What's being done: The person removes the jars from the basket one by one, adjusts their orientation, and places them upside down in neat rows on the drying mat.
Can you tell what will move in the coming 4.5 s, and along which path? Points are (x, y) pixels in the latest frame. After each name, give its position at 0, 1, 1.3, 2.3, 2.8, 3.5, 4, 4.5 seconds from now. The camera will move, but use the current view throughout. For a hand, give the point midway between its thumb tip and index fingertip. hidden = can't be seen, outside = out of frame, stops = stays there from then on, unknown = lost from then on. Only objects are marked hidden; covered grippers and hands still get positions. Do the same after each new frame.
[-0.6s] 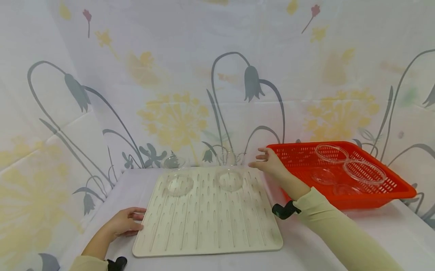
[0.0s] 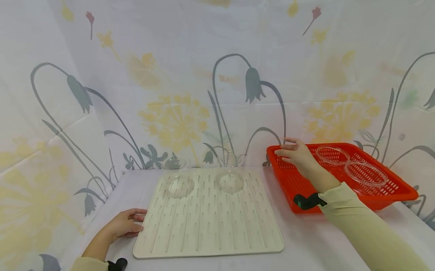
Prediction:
clear plastic jar: (330, 163) (330, 163) (330, 163) (329, 165) (322, 164) (297, 168) (295, 167) (293, 165)
right hand: (282, 144) (315, 139) (326, 138) (340, 139) (334, 141) (312, 157) (302, 163) (298, 163)

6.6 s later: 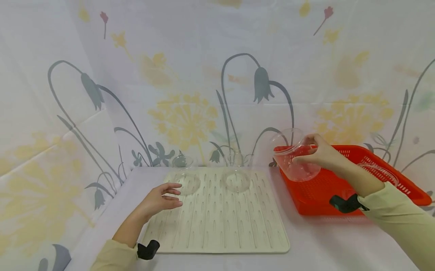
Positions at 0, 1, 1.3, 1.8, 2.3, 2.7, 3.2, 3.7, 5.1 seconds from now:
clear plastic jar: (296, 155) (278, 163) (272, 167) (257, 173) (247, 179) (243, 179) (241, 174) (241, 172) (220, 183)
left hand: (184, 193) (216, 183) (223, 180) (234, 177) (239, 173) (237, 171) (223, 166) (228, 178) (185, 198)
right hand: (299, 150) (282, 156) (275, 160) (261, 169) (250, 179) (251, 176) (260, 170) (262, 167) (226, 178)

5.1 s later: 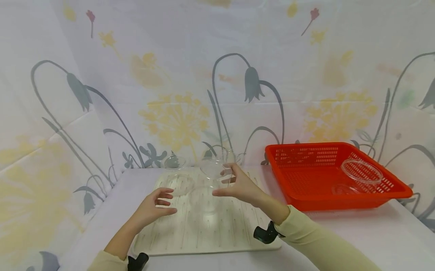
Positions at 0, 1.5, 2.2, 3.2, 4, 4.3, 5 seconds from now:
clear plastic jar: (213, 183) (170, 210) (164, 210) stops
left hand: (178, 198) (147, 218) stops
right hand: (219, 177) (179, 199) (177, 201) (212, 185) (244, 173) (254, 172) (275, 164)

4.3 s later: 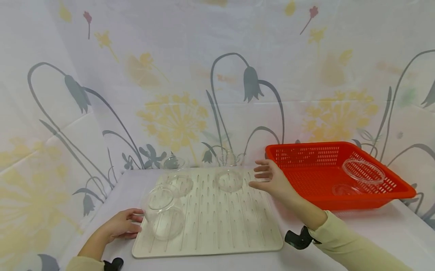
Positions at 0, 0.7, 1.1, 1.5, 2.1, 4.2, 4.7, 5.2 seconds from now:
clear plastic jar: (356, 181) (356, 181) (356, 181) (356, 181) (356, 181) (308, 169) (297, 167) (295, 168)
right hand: (254, 172) (275, 165) (287, 159) (299, 154) (322, 144) (331, 151) (321, 158) (307, 165)

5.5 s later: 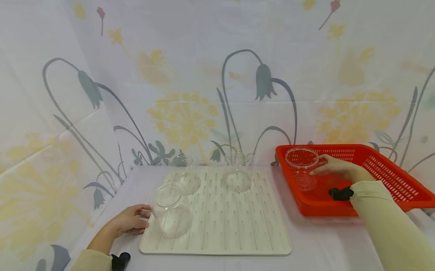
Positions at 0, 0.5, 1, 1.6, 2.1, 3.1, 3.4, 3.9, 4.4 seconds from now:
clear plastic jar: (304, 169) (304, 164) (305, 163) (307, 164) (304, 161) (293, 163) (287, 164) (279, 169) (267, 174)
left hand: (153, 217) (153, 217) (153, 217) (147, 207) (142, 187) (175, 166) (186, 166) (207, 165) (223, 166)
right hand: (313, 166) (311, 156) (311, 154) (312, 155) (307, 153) (293, 155) (289, 157) (281, 162) (271, 166)

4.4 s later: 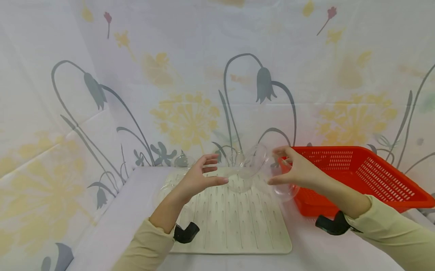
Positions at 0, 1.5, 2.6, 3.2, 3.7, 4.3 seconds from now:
clear plastic jar: (268, 173) (255, 174) (256, 166) (256, 168) (254, 182) hidden
left hand: (225, 166) (237, 164) (240, 176) (232, 170) (211, 165) unknown
right hand: (271, 166) (266, 163) (271, 158) (267, 162) (262, 177) unknown

